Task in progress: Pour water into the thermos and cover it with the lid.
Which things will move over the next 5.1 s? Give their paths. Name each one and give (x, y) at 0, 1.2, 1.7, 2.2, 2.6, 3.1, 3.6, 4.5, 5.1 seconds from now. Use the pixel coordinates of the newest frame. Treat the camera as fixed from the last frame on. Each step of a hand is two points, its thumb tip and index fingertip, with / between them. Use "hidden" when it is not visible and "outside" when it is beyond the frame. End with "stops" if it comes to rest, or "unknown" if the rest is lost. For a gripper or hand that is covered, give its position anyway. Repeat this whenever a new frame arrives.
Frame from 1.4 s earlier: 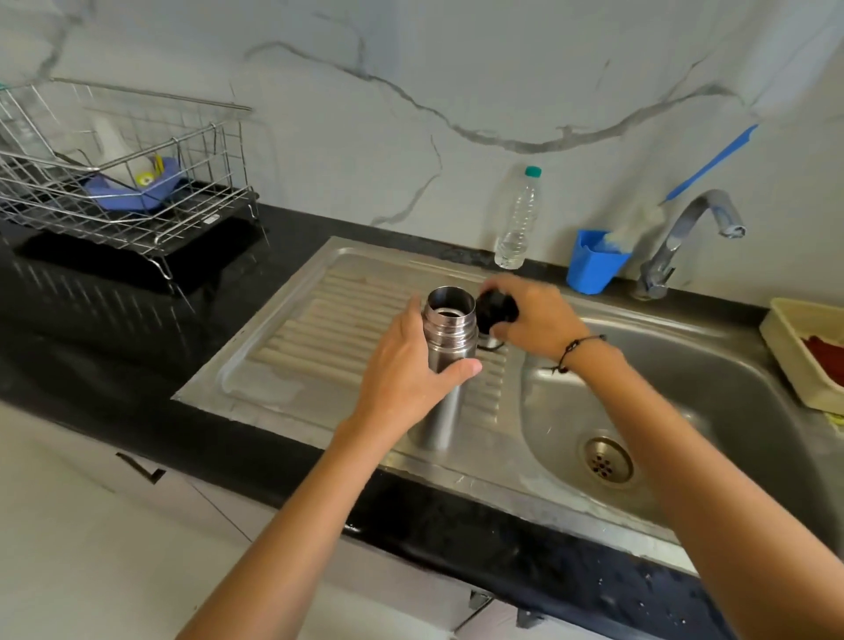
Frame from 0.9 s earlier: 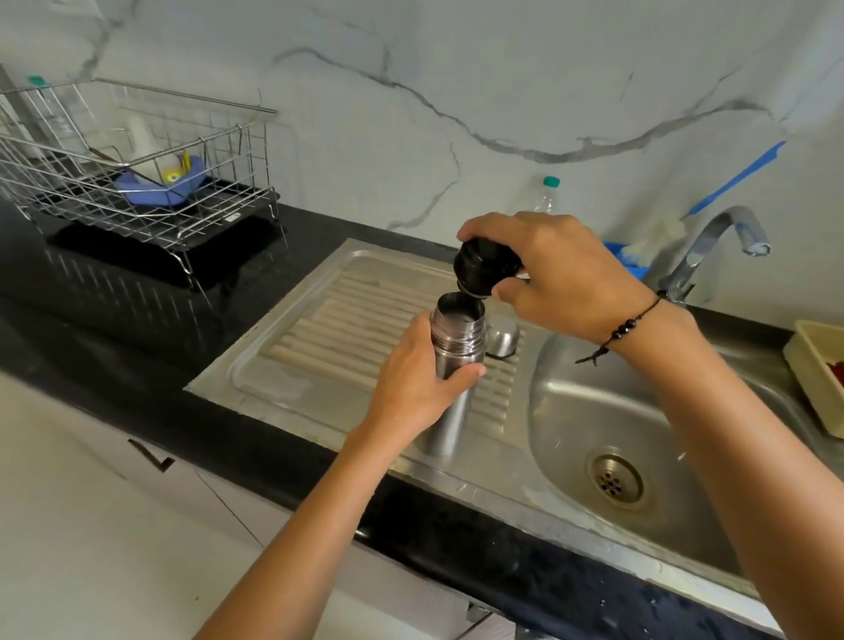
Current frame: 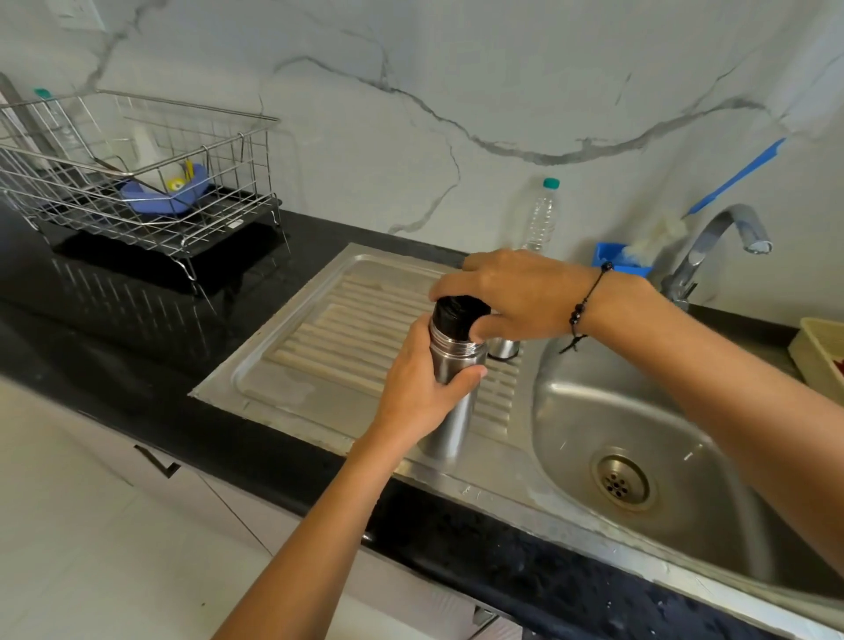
black thermos stopper: (460, 317) (455, 327) (448, 323) (451, 324) (443, 319) (447, 325) (451, 331) (461, 325) hidden
steel thermos cup lid: (504, 347) hidden hidden hidden hidden hidden hidden (489, 252) (452, 335)
left hand: (483, 367)/(447, 317) (484, 370)/(444, 308) (480, 368)/(448, 318) (481, 371)/(450, 320) (485, 370)/(450, 331) (492, 377)/(457, 334) (493, 384)/(453, 327) (485, 387)/(452, 331) (486, 383)/(450, 323)
right hand: (466, 327)/(429, 297) (456, 337)/(414, 313) (431, 339)/(438, 310) (423, 323)/(432, 310) (416, 314)/(444, 305) (426, 322)/(443, 320) (436, 284)/(430, 297) (495, 258)/(481, 216) (465, 332)/(408, 317)

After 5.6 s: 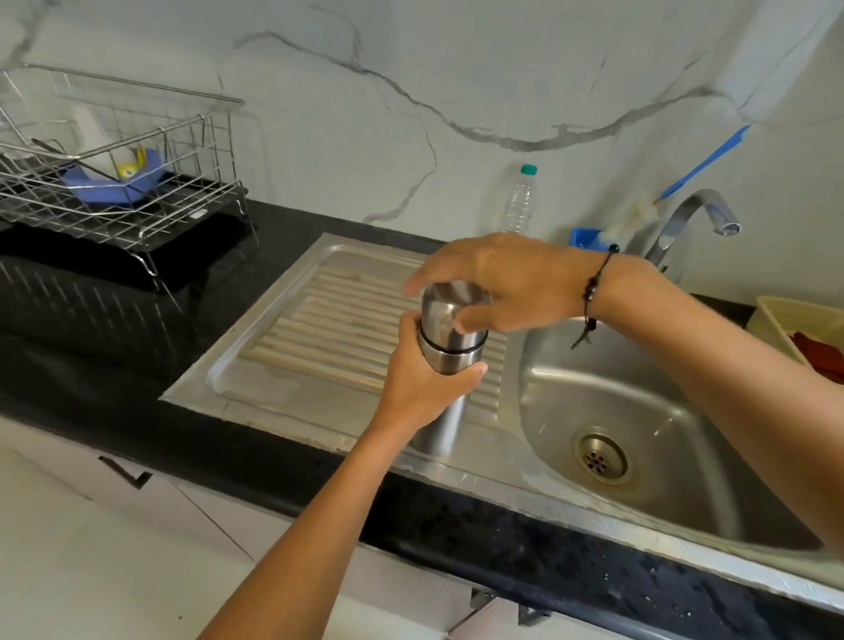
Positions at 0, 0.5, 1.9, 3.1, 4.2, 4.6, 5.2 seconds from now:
stainless steel thermos body: (444, 393) (444, 395) (445, 400) (446, 396) (444, 398) (462, 335) (471, 248)
steel thermos cup lid: (454, 315) (450, 325) (452, 329) (451, 326) (464, 323) (483, 269) (484, 188)
left hand: (477, 369)/(442, 322) (484, 367)/(442, 309) (492, 365)/(447, 316) (490, 365)/(447, 324) (438, 403)/(440, 358) (451, 342)/(458, 313) (465, 245)/(462, 227)
right hand: (440, 322)/(399, 290) (447, 327)/(401, 308) (413, 309)/(450, 296) (416, 325)/(428, 304) (463, 430)/(452, 370) (457, 364)/(461, 327) (471, 263)/(481, 233)

